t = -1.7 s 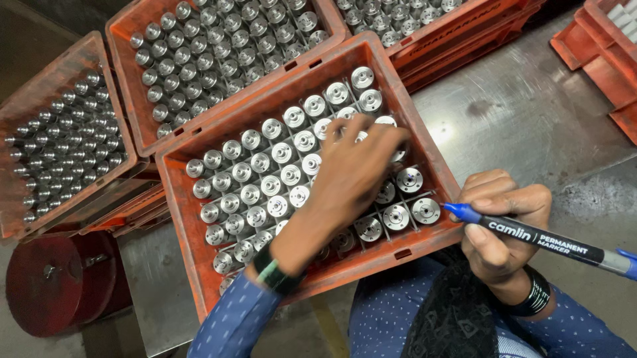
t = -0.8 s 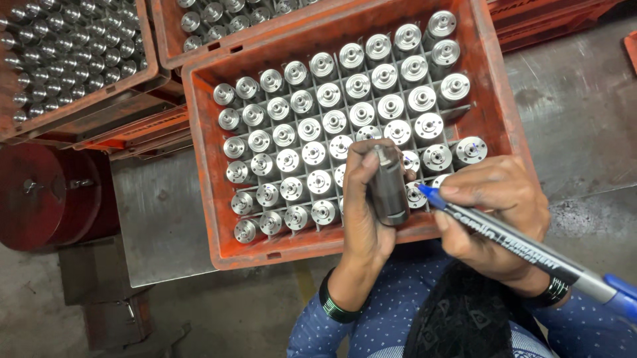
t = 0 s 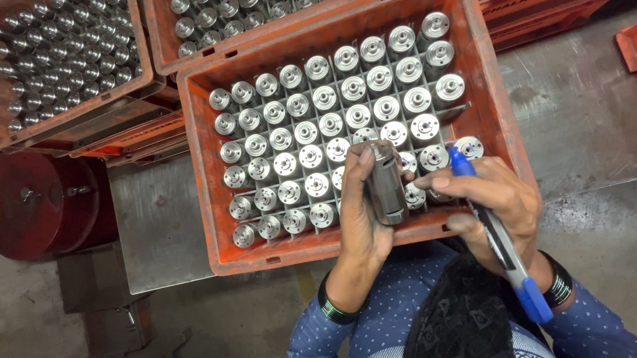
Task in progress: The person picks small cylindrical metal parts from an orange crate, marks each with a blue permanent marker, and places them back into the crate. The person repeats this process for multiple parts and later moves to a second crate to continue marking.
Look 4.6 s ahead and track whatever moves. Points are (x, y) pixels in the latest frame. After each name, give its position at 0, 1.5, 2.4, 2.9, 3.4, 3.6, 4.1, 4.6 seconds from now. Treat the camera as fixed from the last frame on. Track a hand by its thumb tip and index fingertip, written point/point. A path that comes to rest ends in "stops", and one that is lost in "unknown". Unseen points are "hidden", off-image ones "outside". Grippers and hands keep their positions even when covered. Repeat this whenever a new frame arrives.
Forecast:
blue permanent marker: (498, 236) outside (536, 237) (507, 286) (524, 269) (516, 274) (501, 152) (589, 160)
cylindrical metal part: (385, 184) outside hidden hidden hidden hidden hidden hidden
cylindrical metal part: (425, 126) hidden (377, 188) (385, 196) (387, 200) (389, 200) (459, 115) (464, 118)
cylindrical metal part: (394, 133) (394, 133) (394, 133) (394, 133) (394, 133) (394, 133) (388, 132) (379, 129)
left hand: (366, 154)/(382, 151) (390, 135)/(416, 116) (355, 157)/(370, 155) (364, 164)/(377, 158) (356, 158)/(378, 160) (360, 149)/(367, 135) (371, 138)/(409, 111) (374, 178)/(342, 115)
right hand: (446, 226)/(448, 188) outside (455, 216)/(479, 194) (415, 241)/(430, 219) (419, 240)/(440, 209) (426, 232)/(448, 206) (457, 131)/(476, 100) (504, 134)/(530, 93)

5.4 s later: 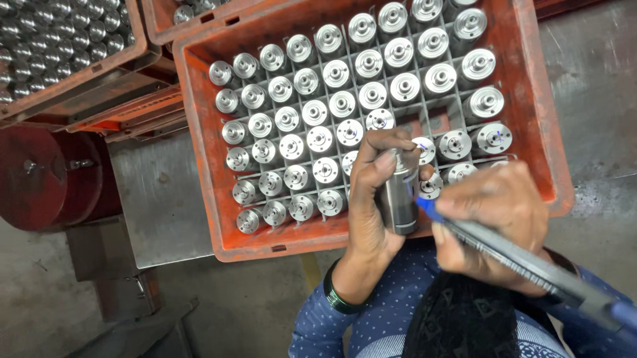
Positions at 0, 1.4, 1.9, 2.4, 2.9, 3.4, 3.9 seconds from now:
blue permanent marker: (526, 264) (597, 237) (594, 234) (551, 255) (534, 289) (538, 275) (506, 124)
cylindrical metal part: (399, 192) (460, 104) stops
cylindrical metal part: (380, 122) hidden (353, 105) (402, 179) (404, 184) (400, 186) (413, 115)
left hand: (385, 157)/(400, 150) (366, 133)/(397, 106) (341, 149)/(299, 86) (374, 141)/(394, 137) (378, 143)/(406, 136) (370, 138)/(402, 141) (422, 132)/(411, 88)
right hand: (429, 232)/(449, 203) (527, 205)/(567, 189) (520, 199)/(539, 184) (464, 223)/(482, 206) (434, 231)/(451, 213) (434, 222)/(458, 207) (467, 131)/(490, 86)

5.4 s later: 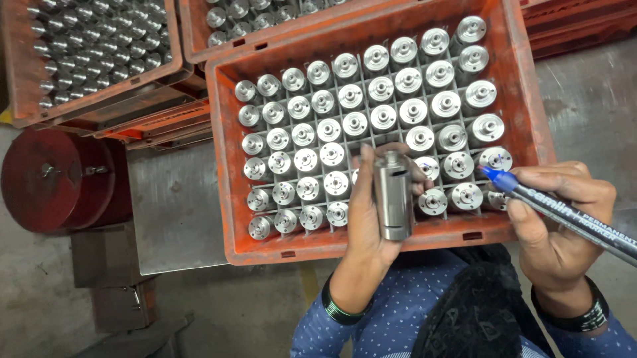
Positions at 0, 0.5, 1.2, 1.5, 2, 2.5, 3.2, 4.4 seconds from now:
blue permanent marker: (565, 217) (526, 277) (527, 290) (545, 283) (550, 265) (541, 257) (533, 274) (535, 279)
cylindrical metal part: (393, 197) (402, 208) (397, 205) (386, 179) (388, 145) stops
cylindrical metal part: (332, 154) (332, 154) (332, 154) (329, 157) (322, 163) (315, 168) (386, 198) (382, 187)
left hand: (361, 149)/(404, 152) (395, 177)/(399, 167) (365, 161)/(397, 166) (385, 157)/(369, 140) (344, 162)/(328, 126) (293, 159)/(298, 127) (354, 160)/(393, 158) (387, 174)/(363, 147)
right hand: (513, 194)/(546, 184) (441, 233)/(449, 219) (437, 237)/(455, 222) (462, 241)/(470, 221) (482, 234)/(485, 216) (479, 230)/(484, 213) (452, 231)/(469, 217) (453, 239)/(468, 221)

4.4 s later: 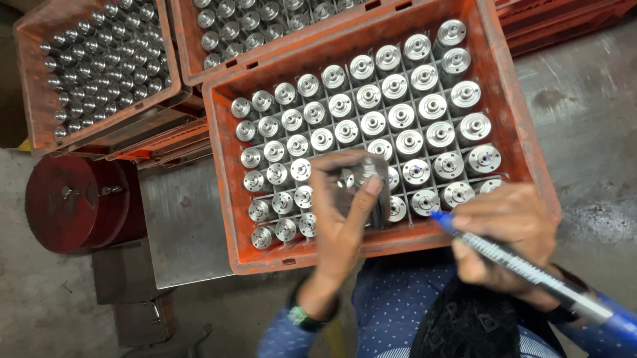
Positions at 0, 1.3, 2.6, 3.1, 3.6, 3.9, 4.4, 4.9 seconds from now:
blue permanent marker: (532, 273) (549, 261) (516, 282) (534, 256) (532, 252) (532, 247) (534, 249) (526, 275)
cylindrical metal part: (374, 191) (352, 157) stops
cylindrical metal part: (302, 169) (261, 193) (388, 210) (316, 167) (327, 164) stops
cylindrical metal part: (278, 174) (278, 174) (278, 174) (278, 174) (278, 174) (298, 181) (332, 192) (383, 199)
left hand: (378, 179)/(355, 154) (240, 178)/(259, 151) (360, 167)/(386, 175) (327, 176)/(302, 149) (307, 178)/(281, 145) (297, 171)/(281, 146) (301, 164)/(335, 151) (344, 161)/(382, 161)
right hand: (450, 238)/(462, 219) (466, 215)/(490, 204) (434, 233)/(445, 222) (458, 219)/(477, 206) (462, 219)/(480, 207) (460, 215)/(481, 205) (458, 215)/(474, 204) (435, 234)/(448, 224)

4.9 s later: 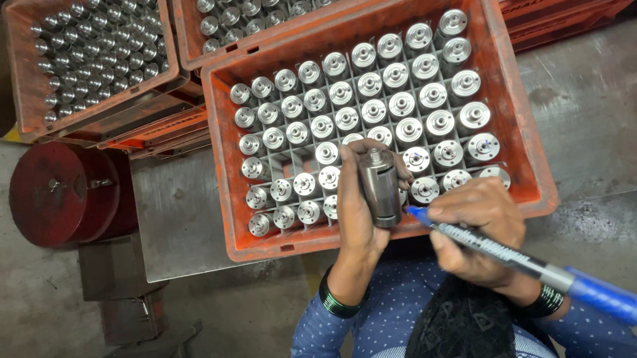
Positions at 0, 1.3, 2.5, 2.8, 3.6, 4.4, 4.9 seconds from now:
blue permanent marker: (523, 261) (518, 252) (520, 229) (524, 235) (493, 278) (489, 283) (524, 202)
cylindrical metal part: (381, 188) (380, 190) (301, 156) stops
cylindrical metal part: (253, 167) (253, 167) (224, 156) (215, 153) (368, 197) (368, 200) (371, 175)
left hand: (344, 149)/(381, 150) (346, 150)/(376, 154) (271, 181)/(256, 150) (228, 168)/(191, 140) (360, 171)/(357, 161) (334, 162)/(363, 166) (336, 151)/(364, 135)
right hand: (434, 222)/(447, 211) (438, 210)/(450, 195) (457, 204)/(476, 189) (452, 202)/(467, 191) (404, 225)/(415, 215) (402, 229)/(414, 216) (469, 194)/(490, 176)

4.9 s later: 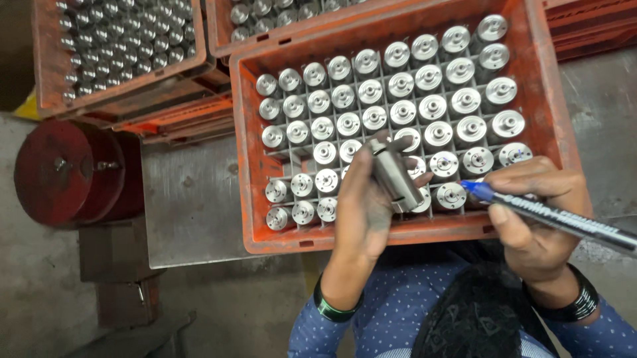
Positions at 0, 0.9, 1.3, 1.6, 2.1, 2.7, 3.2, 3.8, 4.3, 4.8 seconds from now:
blue permanent marker: (552, 216) (541, 204) (536, 201) (543, 208) (546, 226) (516, 272) (507, 266) (527, 271) (517, 235) (523, 235)
cylindrical metal part: (394, 176) (304, 150) stops
cylindrical metal part: (278, 190) hidden hidden (223, 168) (381, 186) (385, 196) (378, 197) (363, 194) (273, 162) (274, 160)
left hand: (359, 150)/(388, 136) (295, 162)/(288, 139) (286, 193)/(284, 167) (238, 205)/(178, 159) (349, 153)/(385, 152) (373, 167)/(386, 158) (343, 155)/(381, 158) (339, 165)/(350, 156) (290, 167)/(278, 139) (315, 185)/(299, 151)
right hand: (494, 203)/(517, 187) (508, 198)/(525, 188) (505, 196)/(522, 189) (506, 202)/(527, 194) (495, 209)/(518, 194) (434, 224)/(448, 213) (423, 224)/(432, 209) (433, 233)/(443, 219) (459, 211)/(474, 197) (462, 212)/(476, 196)

